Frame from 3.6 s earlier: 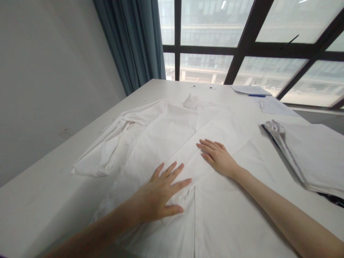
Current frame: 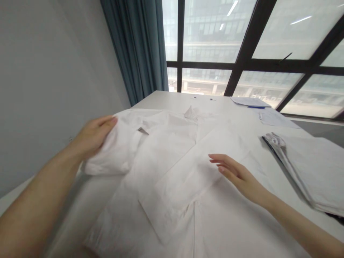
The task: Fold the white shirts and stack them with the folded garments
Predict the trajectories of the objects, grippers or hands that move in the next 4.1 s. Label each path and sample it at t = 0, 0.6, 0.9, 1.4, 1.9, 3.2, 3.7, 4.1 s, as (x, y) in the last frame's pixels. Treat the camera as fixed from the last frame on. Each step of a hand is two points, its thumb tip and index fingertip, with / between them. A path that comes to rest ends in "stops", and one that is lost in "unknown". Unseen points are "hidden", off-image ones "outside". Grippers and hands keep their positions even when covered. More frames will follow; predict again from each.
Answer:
left hand: (118, 121)/(123, 123) (153, 140)/(155, 131) (153, 140)/(157, 135) (153, 141)/(158, 136) (147, 138)/(152, 133) (151, 140)/(150, 131) (149, 139)/(151, 136) (148, 139)/(151, 130)
right hand: (219, 167)/(210, 159) (198, 187)/(188, 174) (203, 185)/(201, 180) (227, 167)/(224, 171) (235, 192)/(233, 191) (177, 129)/(173, 124) (186, 126)/(184, 121) (184, 127)/(184, 120)

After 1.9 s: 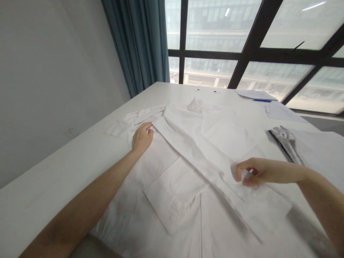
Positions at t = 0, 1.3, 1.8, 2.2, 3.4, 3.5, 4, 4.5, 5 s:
white long-sleeved shirt: (199, 173) (199, 172) (200, 172) (200, 173) (199, 173) (200, 172) (200, 173) (199, 164) (199, 164)
left hand: (150, 130)/(154, 125) (154, 131)/(153, 123) (152, 130)/(154, 127) (151, 130)/(154, 121) (150, 131)/(157, 127) (150, 131)/(157, 128) (160, 123)/(168, 122) (169, 110)/(168, 112) (183, 117)/(183, 113)
right hand: (245, 185)/(242, 184) (181, 120)/(177, 115) (191, 118)/(188, 113) (189, 119)/(188, 112) (251, 190)/(263, 196) (251, 192)/(262, 198) (201, 178)/(191, 170) (195, 185)/(182, 175) (195, 188)/(183, 169)

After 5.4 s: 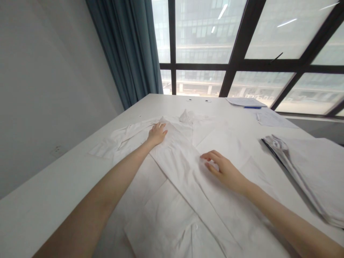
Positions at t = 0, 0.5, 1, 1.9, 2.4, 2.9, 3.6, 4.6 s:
left hand: (166, 130)/(164, 124) (155, 123)/(154, 124) (173, 131)/(171, 124) (163, 118)/(165, 119) (176, 125)/(172, 122) (173, 127)/(172, 121) (151, 133)/(148, 134) (184, 152)/(183, 141)
right hand: (206, 164)/(200, 162) (208, 160)/(204, 160) (208, 163)/(209, 167) (208, 162)/(208, 166) (208, 164)/(204, 159) (207, 163)/(201, 156) (207, 164)/(204, 160) (208, 172)/(207, 169)

